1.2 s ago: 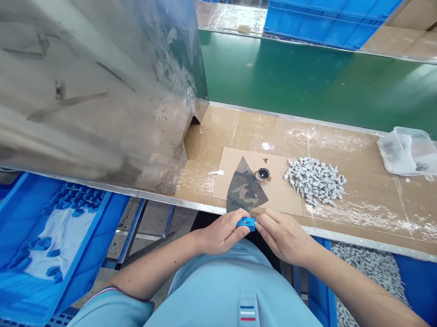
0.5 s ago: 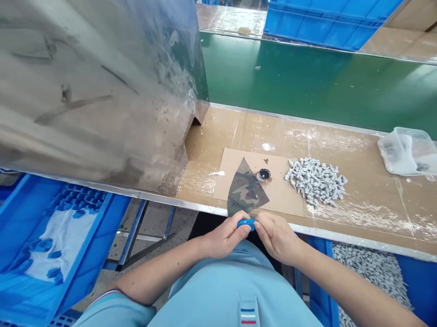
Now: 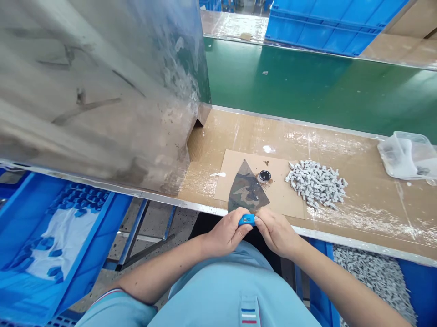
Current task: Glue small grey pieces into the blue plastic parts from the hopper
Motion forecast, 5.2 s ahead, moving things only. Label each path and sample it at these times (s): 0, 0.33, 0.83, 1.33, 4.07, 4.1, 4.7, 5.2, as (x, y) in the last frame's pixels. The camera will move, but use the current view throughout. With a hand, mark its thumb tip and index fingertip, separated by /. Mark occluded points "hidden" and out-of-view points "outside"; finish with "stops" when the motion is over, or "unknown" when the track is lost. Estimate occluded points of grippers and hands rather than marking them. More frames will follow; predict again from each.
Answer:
blue plastic part with grey tip: (247, 220) (241, 214) (243, 218) (247, 214) (284, 115) stops
blue plastic part: hidden hidden hidden hidden (157, 222) (165, 221) (232, 203) (234, 200)
small grey piece: hidden hidden hidden hidden (278, 191) (278, 191) (268, 196) (274, 183)
left hand: (250, 225)/(250, 223) (247, 219)/(249, 213) (249, 222)/(251, 218) (245, 214)/(253, 208) (164, 225)/(164, 214) (172, 225)/(173, 214) (235, 208)/(240, 200) (243, 206)/(242, 192)
right hand: (256, 221)/(257, 230) (256, 216)/(252, 215) stops

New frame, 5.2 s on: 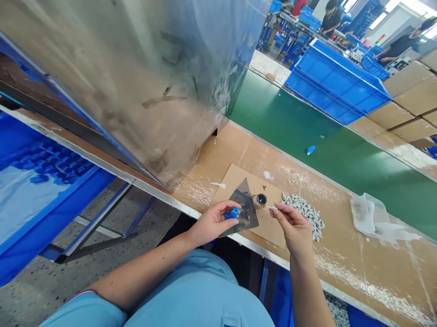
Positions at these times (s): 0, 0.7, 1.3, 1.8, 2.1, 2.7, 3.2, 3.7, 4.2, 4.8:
blue plastic part: (232, 214) (236, 215) (237, 218) (237, 216) (237, 213) (238, 215) (242, 220) (243, 221) (243, 223) (244, 227)
small grey piece: (272, 209) (274, 208) (275, 207) (265, 200) (265, 202) (265, 205) (252, 221) (255, 222) (251, 224) (252, 227)
left hand: (239, 222)/(241, 209) (239, 220)/(240, 211) (242, 225)/(242, 214) (241, 223)/(242, 215) (241, 220)/(242, 213) (240, 220)/(244, 214) (242, 222)/(249, 217) (243, 223)/(251, 217) (244, 229)/(254, 217) (244, 230)/(251, 225)
right hand: (275, 210)/(274, 206) (277, 206)/(276, 203) (275, 203)/(274, 206) (267, 199)/(266, 201) (267, 200)/(265, 200) (268, 205)/(269, 207) (258, 220)/(256, 223) (261, 221)/(258, 224) (257, 223)/(254, 226) (255, 231)/(251, 227)

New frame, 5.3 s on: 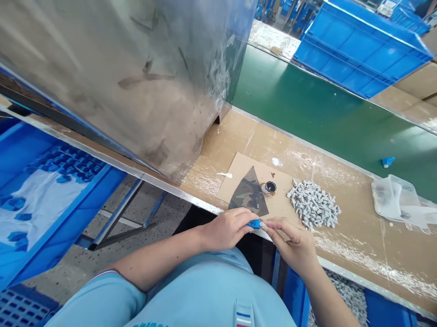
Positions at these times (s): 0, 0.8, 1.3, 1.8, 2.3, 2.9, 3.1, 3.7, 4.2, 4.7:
blue plastic part: (254, 223) (261, 240) (269, 244) (277, 240) (283, 233) (273, 233) (273, 230) (272, 231) (274, 220) (333, 187)
small grey piece: (263, 224) (257, 244) hidden hidden hidden hidden hidden hidden (262, 223) (333, 190)
left hand: (253, 227)/(261, 224) (251, 246)/(245, 243) (249, 254)/(244, 249) (254, 252)/(249, 245) (259, 236)/(251, 240) (253, 239)/(250, 233) (254, 234)/(251, 232) (255, 233)/(251, 233) (252, 219)/(260, 215) (243, 195)/(246, 193)
right hand: (267, 225)/(262, 227) (260, 246)/(258, 255) (258, 252)/(257, 265) (261, 246)/(255, 251) (264, 234)/(260, 247) (262, 231)/(259, 244) (264, 229)/(258, 239) (262, 230)/(259, 233) (261, 228)/(261, 222) (325, 185)/(325, 187)

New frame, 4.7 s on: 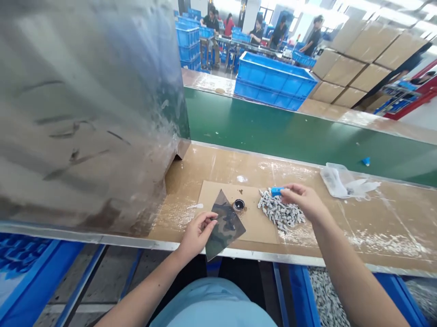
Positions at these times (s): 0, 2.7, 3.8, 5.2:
blue plastic part: (276, 192) (249, 165) stops
blue plastic part: hidden (75, 276) (219, 228) (215, 232)
left hand: (214, 222)/(218, 218) (159, 231)/(161, 220) (223, 234)/(222, 221) (222, 235)/(217, 227)
right hand: (275, 190)/(278, 191) (241, 212)/(241, 204) (245, 215)/(246, 208) (240, 204)/(241, 204)

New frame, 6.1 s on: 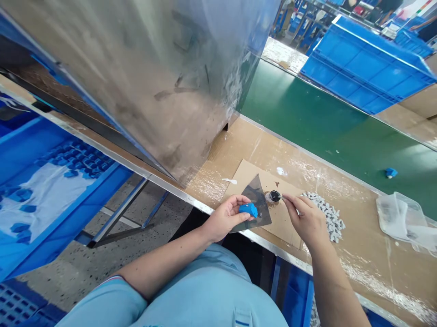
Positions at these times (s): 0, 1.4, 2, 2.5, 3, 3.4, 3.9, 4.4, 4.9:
blue plastic part: (249, 210) (246, 205) (252, 213) (252, 210) (254, 215) (256, 217) (255, 223) (259, 230) (257, 234)
small grey piece: (281, 197) (282, 198) (284, 200) (283, 205) (263, 216) (266, 220) (266, 225) (270, 233) (267, 238)
left hand: (255, 215)/(249, 204) (249, 206)/(248, 199) (252, 206)/(248, 209) (257, 216)/(253, 207) (258, 221)/(256, 213) (260, 223)/(260, 214) (257, 228)/(264, 223) (262, 239)/(267, 231) (260, 239)/(255, 240)
right hand: (285, 199)/(280, 196) (287, 199)/(284, 197) (288, 199)/(284, 198) (290, 207)/(286, 205) (271, 219)/(265, 216) (271, 222)/(265, 218) (270, 227)/(266, 229) (272, 235)/(269, 236) (269, 241)/(261, 240)

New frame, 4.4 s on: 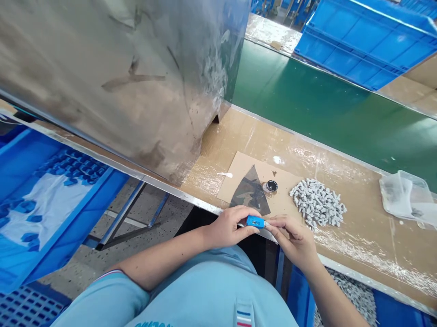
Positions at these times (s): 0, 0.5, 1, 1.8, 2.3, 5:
blue plastic part: (255, 222) (254, 226) (253, 231) (251, 226) (251, 223) hidden
small grey piece: (266, 223) (263, 229) (263, 234) (261, 229) (261, 227) hidden
left hand: (258, 230)/(263, 221) (256, 230)/(252, 232) (254, 240)/(253, 232) (253, 228)/(249, 229) (250, 225)/(257, 220) (166, 215)/(164, 206)
right hand: (269, 225)/(265, 226) (265, 231)/(258, 231) (265, 236)/(260, 247) (263, 229)/(258, 239) (265, 232)/(257, 224) unknown

